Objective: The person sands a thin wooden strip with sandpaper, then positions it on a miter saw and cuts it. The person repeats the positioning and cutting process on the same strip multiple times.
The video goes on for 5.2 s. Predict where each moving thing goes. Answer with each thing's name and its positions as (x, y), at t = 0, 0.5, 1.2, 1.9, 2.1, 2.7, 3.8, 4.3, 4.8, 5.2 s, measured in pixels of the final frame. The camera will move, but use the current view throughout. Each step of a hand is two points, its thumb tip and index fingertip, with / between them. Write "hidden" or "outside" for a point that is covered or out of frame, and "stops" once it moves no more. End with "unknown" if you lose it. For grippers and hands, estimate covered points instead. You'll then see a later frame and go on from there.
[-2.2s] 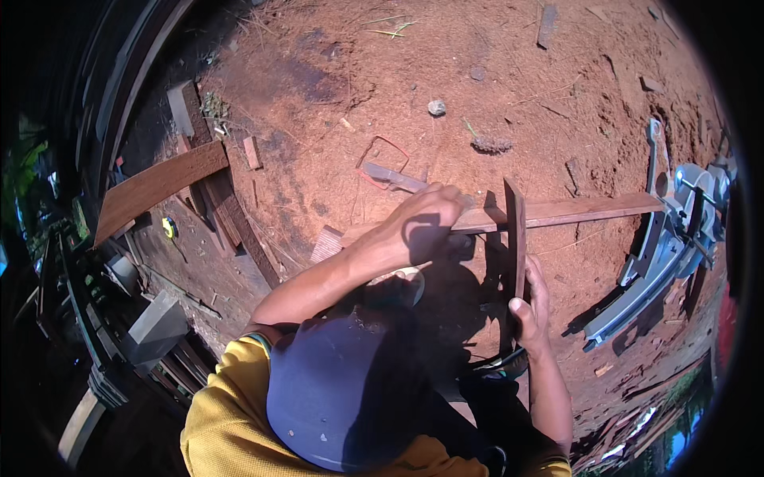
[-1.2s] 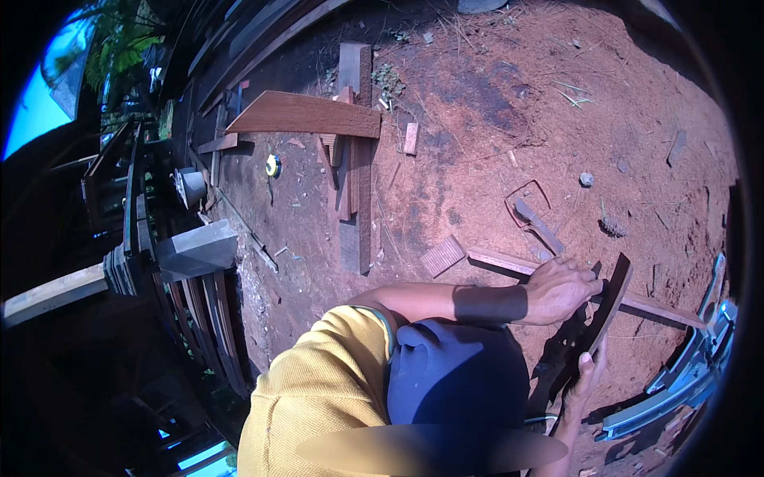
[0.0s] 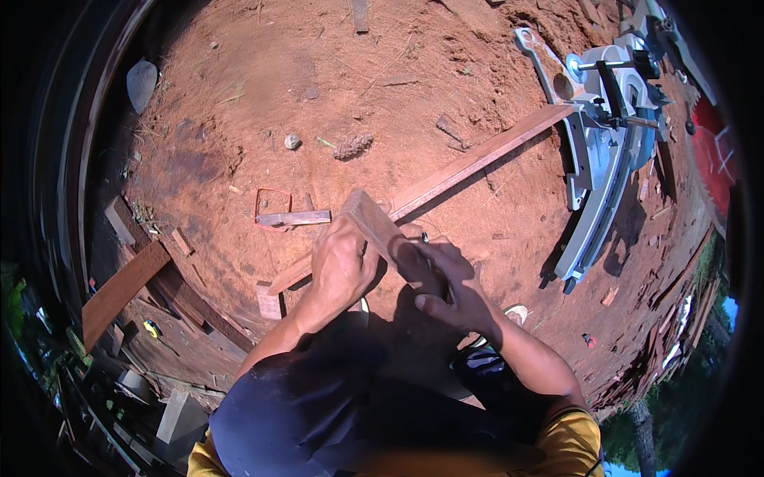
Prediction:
short dark wooden plank with angled end: (400, 248) (399, 239) (397, 235) (398, 233) (403, 246) (407, 236) (401, 238) (399, 236) (396, 227) (414, 251)
small green pen: (425, 237) (425, 232) (423, 232) (428, 231) (479, 217) (388, 273) (394, 256) (388, 249) (438, 245) (480, 242)
left hand: (375, 241)/(380, 227) (376, 239)/(379, 228) (373, 238)/(374, 217) (372, 198)/(366, 164) (381, 204)/(371, 166) (393, 200)/(381, 165) (396, 214)/(378, 170) (386, 213)/(370, 169) (391, 215)/(376, 169) (398, 208)/(378, 165)
right hand: (418, 302)/(419, 246) (416, 296)/(419, 243) (417, 293)/(417, 244) (417, 284)/(417, 239) (462, 241)/(464, 212) (408, 302)/(384, 293) (392, 292)/(395, 285) (382, 289)/(392, 288) (389, 270)/(390, 264) (478, 224)/(482, 218)

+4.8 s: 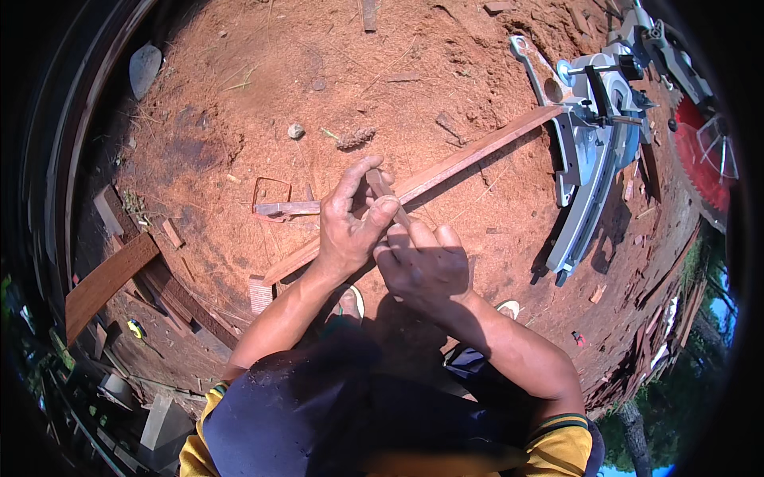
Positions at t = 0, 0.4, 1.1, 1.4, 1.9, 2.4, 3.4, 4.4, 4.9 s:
long reddish wooden strip: (414, 186) (414, 186) (429, 188) (444, 170) (421, 191) (424, 177) (577, 107) (591, 114) (591, 116)
short dark wooden plank with angled end: (399, 215) (415, 238) (401, 237) (400, 234) (450, 272) (449, 285) stops
small green pen: (439, 232) (480, 228) hidden hidden hidden hidden hidden hidden hidden
left hand: (396, 201)/(379, 160) (402, 195)/(381, 156) (392, 211)/(386, 191) (363, 253)/(363, 222) (345, 274)/(349, 231) (308, 281)/(319, 247) (550, 126)/(535, 119) (550, 125)/(538, 124) (550, 136)/(531, 131)
right hand: (390, 258)/(392, 251) (478, 211)/(481, 207) (387, 264)/(397, 244) (400, 241)/(396, 242) (455, 296)/(479, 297) (506, 306)/(502, 290) (518, 307)/(511, 295) (717, 292)/(726, 275) unknown

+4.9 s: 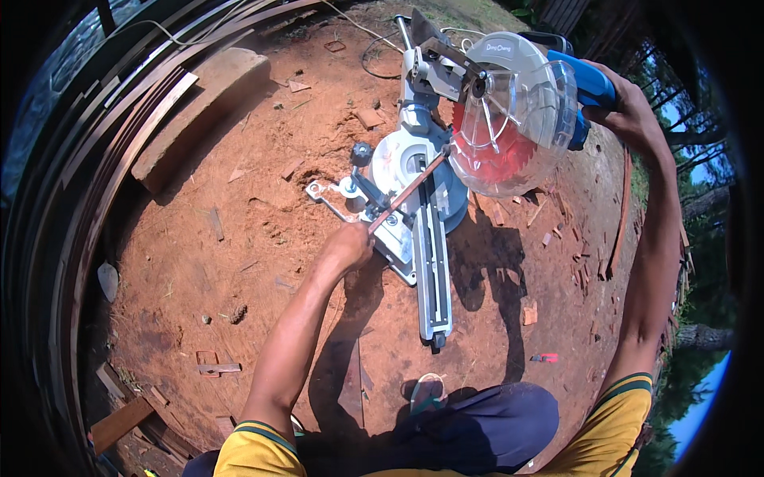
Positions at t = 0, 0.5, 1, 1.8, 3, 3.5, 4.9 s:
left hand: (372, 240)/(358, 246) (384, 234)/(372, 236) (386, 231)/(371, 232) (385, 229)/(367, 232) (383, 225)/(366, 222) stops
right hand: (585, 116)/(580, 72) (602, 245)/(610, 205) (579, 272)/(590, 233) (559, 229)/(566, 198) (560, 219)/(564, 189) (559, 216)/(563, 185) (554, 217)/(559, 188)

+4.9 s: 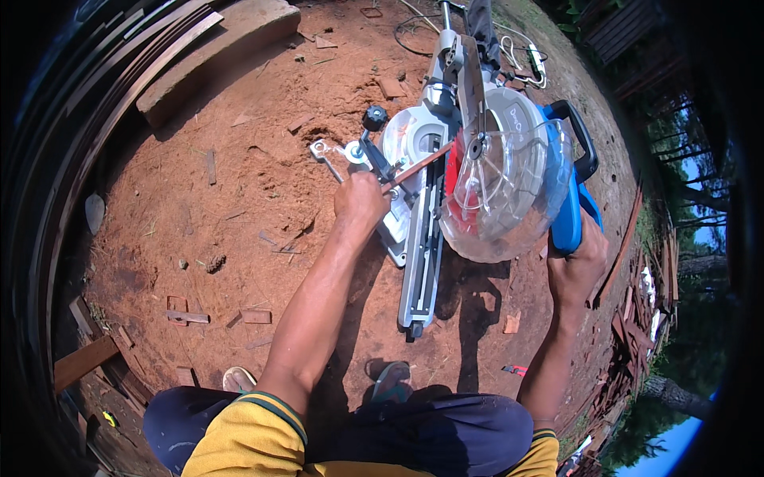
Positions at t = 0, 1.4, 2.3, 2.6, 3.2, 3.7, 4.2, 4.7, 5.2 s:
long reddish wooden strip: (414, 169) (415, 168) (418, 170) (429, 164) (415, 167) (413, 170) (411, 173) (398, 180) (416, 168)
miter saw head with red blade and blue handle: (505, 173) (505, 173) (505, 173) (505, 173) (548, 141) (543, 135) stops
black hold-down clamp with knob: (375, 156) (375, 156) (375, 156) (375, 156) (375, 156) (375, 156) (373, 153) (380, 145) (382, 130)
right hand: (562, 230)/(575, 202) (561, 234)/(576, 202) (568, 233)/(584, 201) (627, 182)/(643, 147) (633, 225)/(662, 162) (511, 218)/(508, 154) (383, 162)/(411, 144) (387, 173)/(404, 162) (398, 146)/(415, 136)

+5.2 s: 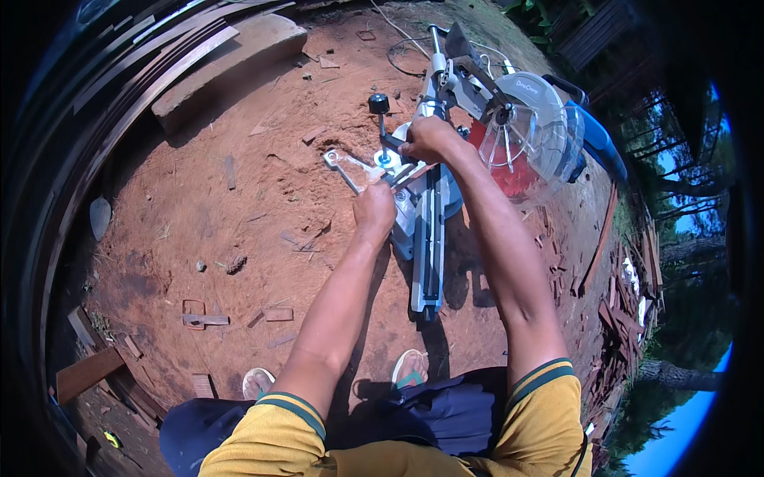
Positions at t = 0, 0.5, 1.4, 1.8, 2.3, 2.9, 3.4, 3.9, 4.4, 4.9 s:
long reddish wooden strip: (418, 173) (410, 175) (406, 184) (419, 175) (443, 160) (443, 160) (425, 169) stops
black hold-down clamp with knob: (392, 141) (396, 137) (390, 152) (393, 150) (386, 148) (383, 152) stops
left hand: (389, 190)/(385, 193) (388, 190)/(382, 192) (380, 194)/(379, 195) (387, 197)/(378, 178) (395, 150)/(394, 155) stops
right hand: (405, 154)/(417, 145) (408, 147)/(421, 149) (405, 160)/(408, 156) (414, 182)/(415, 159) (411, 180)/(411, 156) (408, 180)/(414, 157) (395, 179)/(401, 189) (409, 178)/(398, 187) (399, 171)/(400, 182) (396, 173)/(406, 180)

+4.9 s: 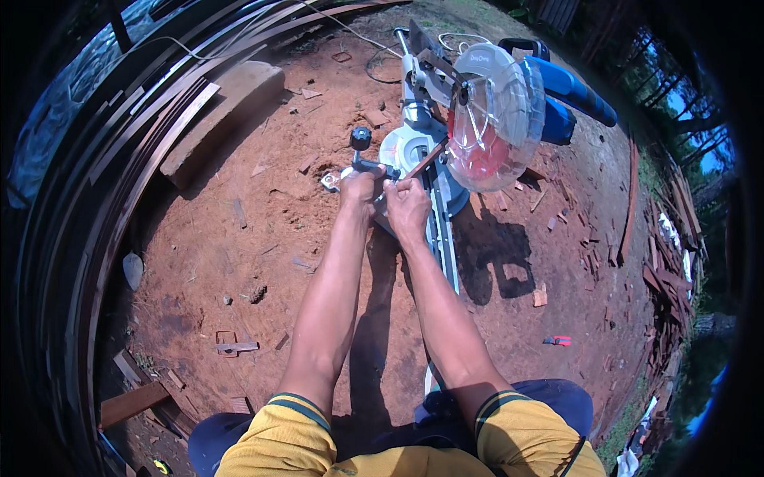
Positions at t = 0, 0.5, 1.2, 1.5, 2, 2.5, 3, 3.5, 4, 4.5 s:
long reddish wooden strip: (415, 171) (415, 170) (416, 171) (412, 173) (399, 186) stops
black hold-down clamp with knob: (369, 166) (369, 164) (367, 164) (368, 164) (391, 148) (396, 157) (395, 155) (380, 157) (406, 150) (414, 142)
left hand: (381, 164)/(381, 165) (381, 164)/(380, 165) (384, 165)/(383, 166) (383, 167)/(381, 168) (394, 153)/(397, 160) (400, 152)/(395, 162) (402, 155)/(397, 152) (393, 155)/(393, 148) (409, 160)/(398, 152) (421, 168)/(411, 157)
right hand: (387, 181)/(400, 186) (388, 179)/(393, 192) (392, 176)/(397, 196) (392, 176)/(394, 195) (439, 116)/(440, 128) (399, 119)/(404, 112) (390, 129)/(391, 120) (379, 123)/(381, 112) (400, 95)/(432, 112) (395, 120)/(406, 115)

